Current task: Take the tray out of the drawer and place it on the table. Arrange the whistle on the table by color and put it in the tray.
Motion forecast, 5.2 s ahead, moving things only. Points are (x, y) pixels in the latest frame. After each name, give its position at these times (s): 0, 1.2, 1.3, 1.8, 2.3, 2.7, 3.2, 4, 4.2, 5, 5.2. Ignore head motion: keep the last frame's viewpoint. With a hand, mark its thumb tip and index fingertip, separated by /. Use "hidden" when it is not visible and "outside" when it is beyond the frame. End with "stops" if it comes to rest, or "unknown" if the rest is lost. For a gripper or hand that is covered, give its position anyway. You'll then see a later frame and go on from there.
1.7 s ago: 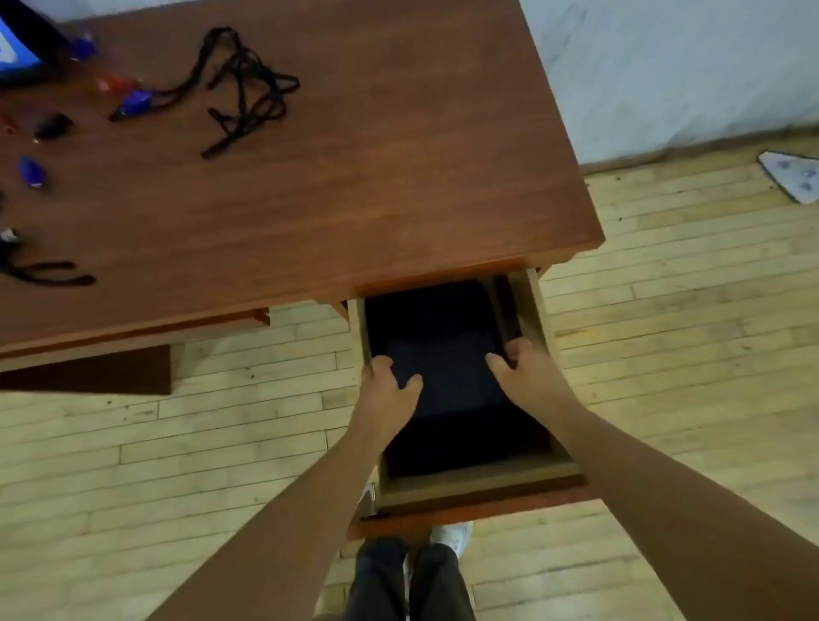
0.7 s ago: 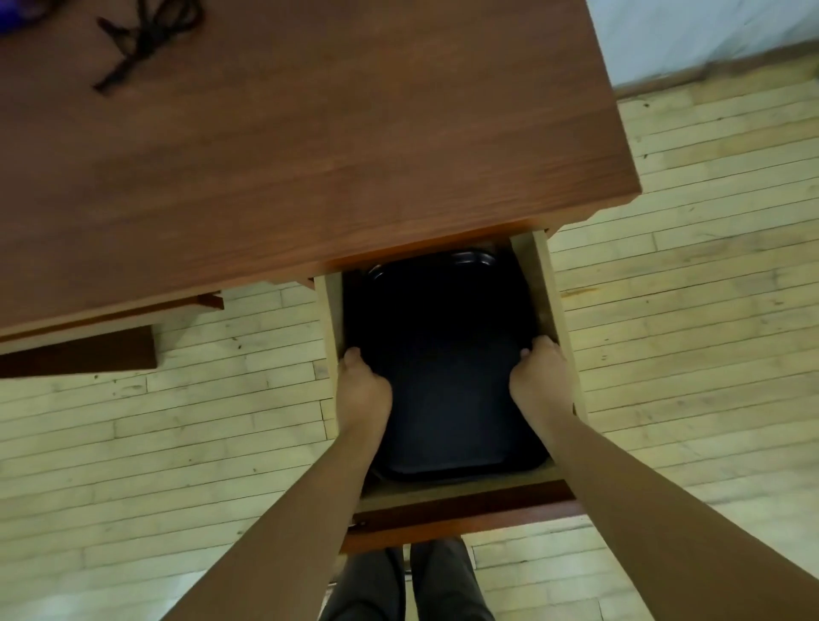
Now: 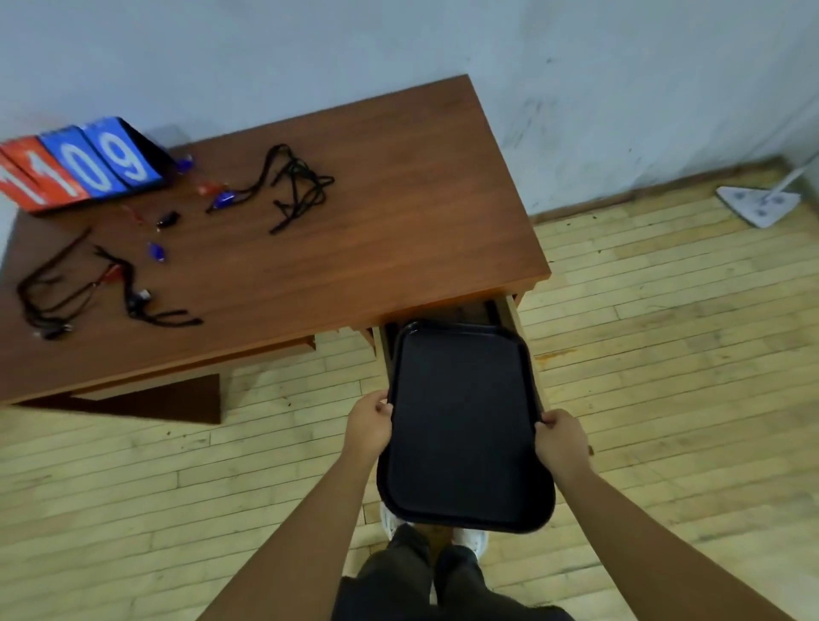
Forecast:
black plastic tray: (463, 425) (281, 310) (280, 305) (264, 297) (271, 284) (291, 278) (283, 267) stops
blue whistle: (156, 252) (156, 252) (156, 252) (156, 252) (156, 252) (156, 252) (156, 252) (156, 252) (160, 248) (240, 227) (256, 233)
black whistle with gray tip: (139, 300) (139, 300) (139, 300) (139, 300) (139, 300) (139, 300) (139, 300) (124, 283) (88, 274) (186, 235) (201, 233)
left hand: (382, 404)/(392, 391) (206, 315)/(209, 312) (207, 318)/(212, 315) (209, 246)/(209, 241) (203, 268)/(204, 262) (205, 291)/(207, 308) (193, 282)/(195, 293) (131, 280)/(134, 275) (100, 269)/(99, 268) (189, 236)/(195, 234) (205, 235)/(206, 234)
right hand: (542, 425)/(542, 418) (332, 288)/(341, 287) (331, 286)/(338, 283) (332, 323)/(328, 328) (349, 287)/(348, 293) (358, 231)/(360, 238) (328, 196)/(347, 198) (146, 248)/(172, 244) (154, 251)/(170, 243) (237, 229)/(243, 229) (255, 239)/(258, 237)

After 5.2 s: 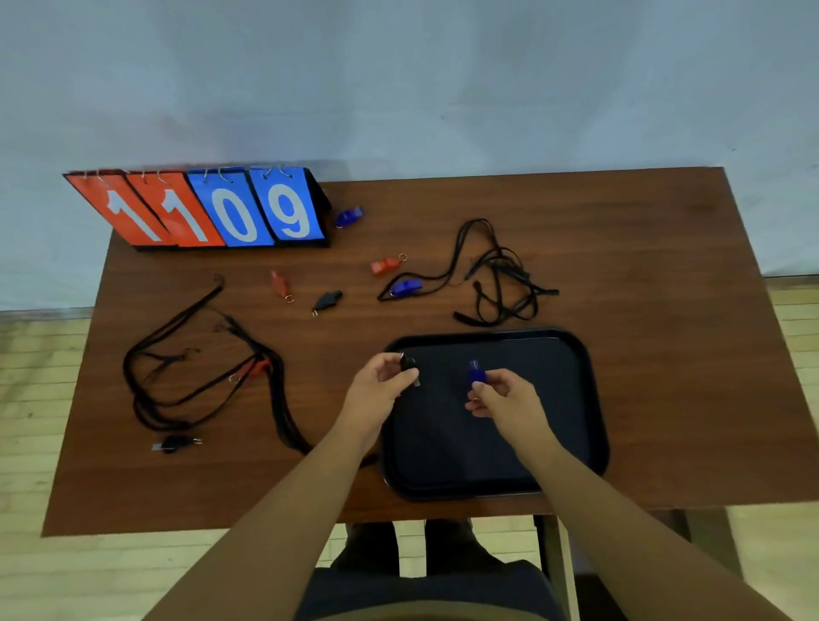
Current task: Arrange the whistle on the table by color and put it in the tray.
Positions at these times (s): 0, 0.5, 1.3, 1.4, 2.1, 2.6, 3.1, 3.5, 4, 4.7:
blue whistle: (476, 374) (457, 364) (443, 357) (443, 356) (456, 351) stops
black whistle with gray tip: (408, 365) (416, 369) (420, 359) (422, 357) (444, 352) stops
black whistle with gray tip: (174, 443) (174, 443) (174, 443) (174, 443) (174, 443) (204, 436) (233, 428) (256, 416) (379, 367) (410, 358)
black whistle: (328, 301) (328, 301) (328, 301) (328, 301) (328, 301) (328, 301) (339, 327) (348, 349) (443, 369) (501, 366)
left hand: (415, 371)/(412, 364) (418, 377)/(406, 373) (423, 368)/(414, 358) (425, 366)/(417, 357) (399, 360)/(397, 349) (203, 429)/(200, 416) (227, 442)/(236, 420) (260, 421)/(256, 410) (375, 362)/(385, 348) (416, 359)/(407, 351)
right hand: (479, 387)/(476, 378) (456, 376)/(465, 371) (444, 366)/(452, 364) (443, 365)/(451, 362) (447, 352)/(455, 348) (326, 324)/(331, 292) (335, 333)/(323, 312) (343, 354)/(343, 342) (440, 372)/(444, 361) (493, 371)/(502, 361)

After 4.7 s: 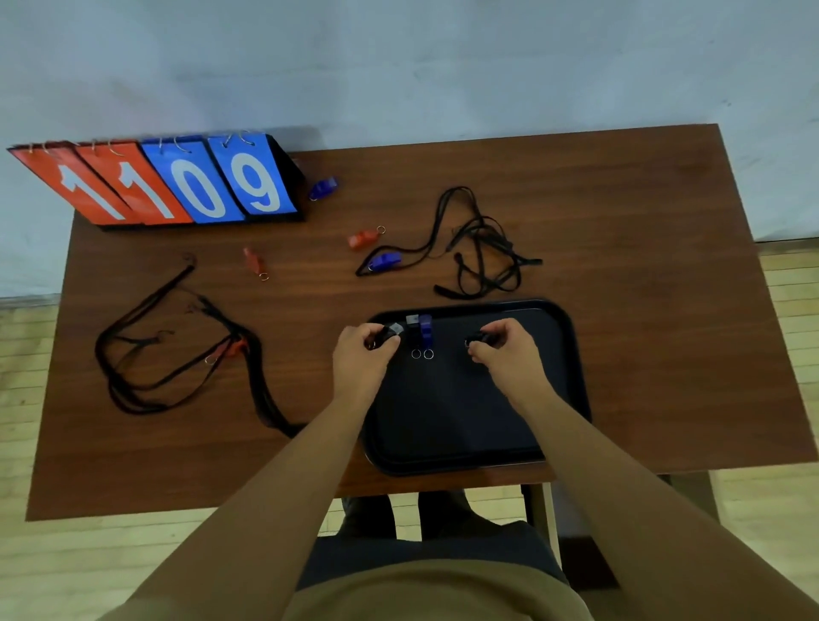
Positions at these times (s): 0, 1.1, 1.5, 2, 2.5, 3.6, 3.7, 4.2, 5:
black whistle with gray tip: (388, 334) (417, 325) (422, 321) stops
black whistle: (481, 339) (462, 327) (461, 322) stops
red whistle: (253, 261) (253, 261) (253, 261) (253, 261) (253, 261) (318, 282) (338, 295) (389, 321) (400, 330)
blue whistle: (384, 261) (384, 261) (384, 261) (384, 261) (382, 262) (432, 284) (442, 292) (474, 321) (499, 321)
left hand: (394, 335)/(386, 327) (412, 334)/(407, 321) (421, 329)/(415, 316) (405, 326)/(399, 313) (285, 275)/(278, 258) (314, 285)/(316, 264) (330, 299)/(338, 282) (383, 330)/(390, 310) (404, 336)/(392, 332)
right hand: (473, 344)/(482, 334) (460, 331)/(468, 326) (460, 326)/(465, 319) (460, 319)/(470, 307) (392, 269)/(388, 249) (435, 289)/(438, 275) (443, 301)/(445, 289) (487, 321)/(476, 312) (497, 329)/(505, 316)

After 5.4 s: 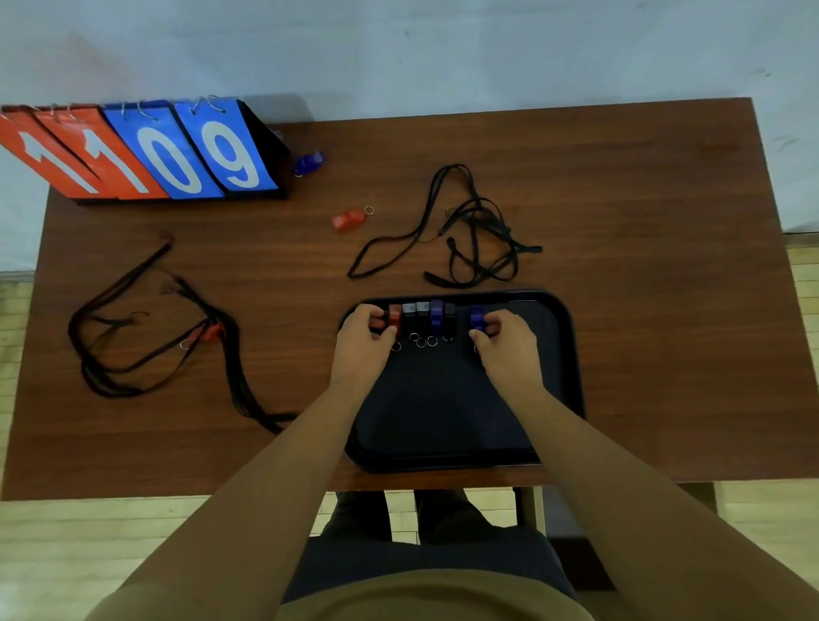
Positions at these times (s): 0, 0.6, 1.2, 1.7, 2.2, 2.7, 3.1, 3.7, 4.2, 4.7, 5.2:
red whistle: (206, 333) (206, 333) (206, 333) (206, 333) (217, 331) (237, 326) (233, 316) (249, 318) (259, 327) (333, 334) (382, 336)
red whistle: (348, 219) (348, 219) (348, 219) (348, 219) (348, 219) (324, 247) (303, 271) (269, 312) (280, 320) (403, 372) (473, 376)
left hand: (392, 327)/(386, 314) (408, 332)/(398, 317) (405, 328)/(397, 301) (311, 321)/(309, 309) (209, 343)/(207, 319) (227, 335)/(239, 308) (219, 326)/(233, 317) (233, 316)/(257, 319) (252, 334)/(269, 325) (334, 344)/(341, 340) (388, 346)/(384, 342)
right hand: (476, 329)/(487, 318) (473, 320)/(478, 313) (474, 322)/(483, 313) (416, 308)/(424, 292) (323, 272)/(332, 246) (335, 247)/(338, 211) (337, 265)/(329, 250) (249, 317)/(256, 309) (262, 328)/(267, 324) (404, 358)/(404, 339) (486, 353)/(482, 360)

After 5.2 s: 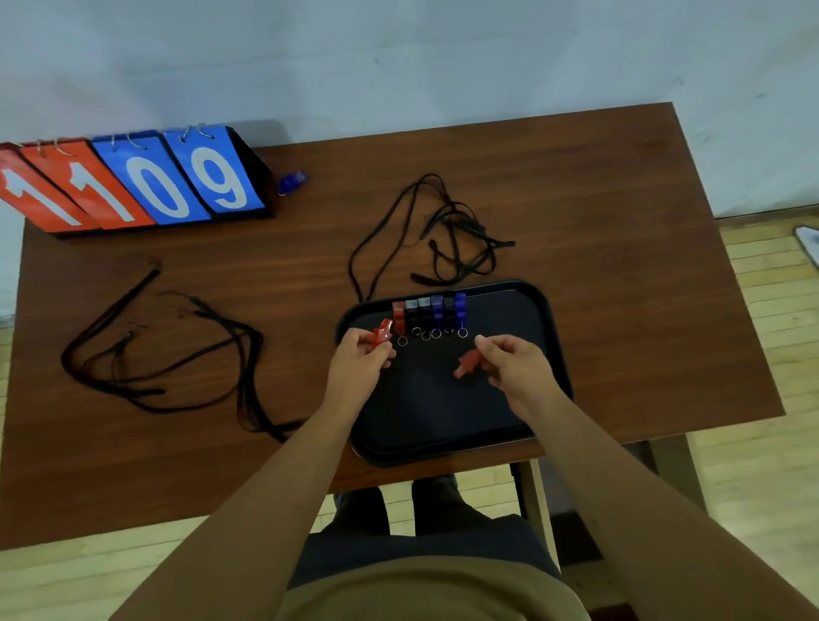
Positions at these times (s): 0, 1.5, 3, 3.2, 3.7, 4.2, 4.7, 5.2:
red whistle: (380, 334) (389, 316) stops
red whistle: (468, 362) (473, 304) hidden hidden hidden (476, 305) stops
blue whistle: (292, 182) (292, 182) (293, 198) (313, 214) (440, 288) (512, 301) (489, 302) (489, 302)
left hand: (387, 343)/(383, 340) (390, 323)/(384, 316) (292, 305)/(238, 270) (290, 304)/(237, 270) (351, 292)/(347, 280) (381, 336)/(368, 324) (388, 328)/(376, 309) (395, 328)/(381, 307)
right hand: (478, 339)/(475, 346) (477, 310)/(479, 307) (297, 200)/(298, 181) (309, 219)/(315, 207) (430, 291)/(437, 284) (504, 307)/(513, 307) (496, 310)/(502, 307) (496, 302)/(496, 298)

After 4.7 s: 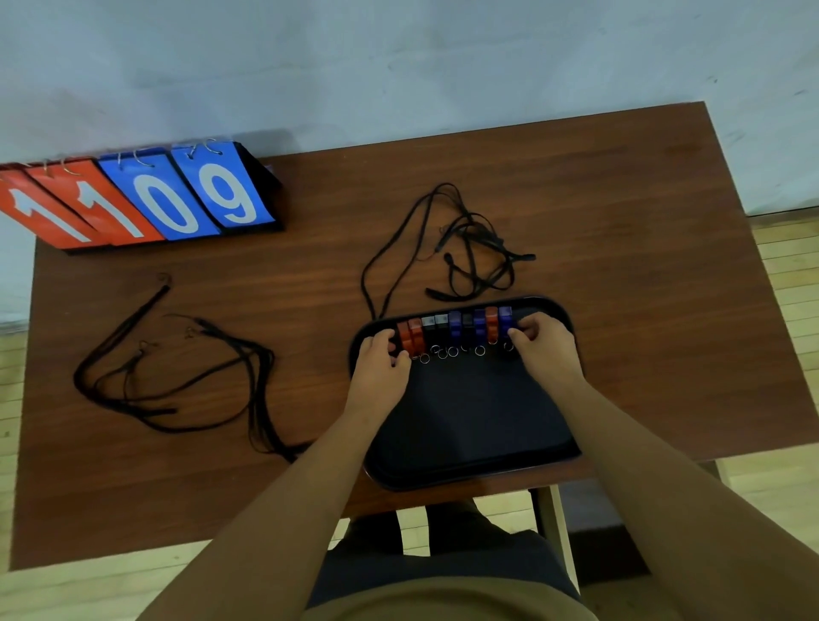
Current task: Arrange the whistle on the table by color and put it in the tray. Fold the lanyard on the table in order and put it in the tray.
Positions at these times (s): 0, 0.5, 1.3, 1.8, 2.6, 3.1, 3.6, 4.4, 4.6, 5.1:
black lanyard: (258, 399) (258, 399) (258, 399) (249, 427) (213, 433) (159, 411) (228, 389) (417, 411) (430, 421) (450, 383)
left hand: (402, 348)/(389, 326) (410, 347)/(394, 324) (344, 371)/(345, 359) (283, 460)/(296, 444) (216, 421)/(221, 439) (145, 391)/(160, 412) (161, 386)/(179, 396) (310, 393)/(348, 408) (368, 397)/(376, 408) (366, 380)/(358, 395)
right hand: (515, 328)/(521, 324) (515, 320)/(514, 314) (473, 337)/(475, 328) (328, 476)/(330, 457) (309, 419)/(311, 422) (336, 426)/(351, 372) (334, 373)/(324, 389) (513, 398)/(503, 388) (513, 383)/(504, 378) (554, 365)/(542, 359)

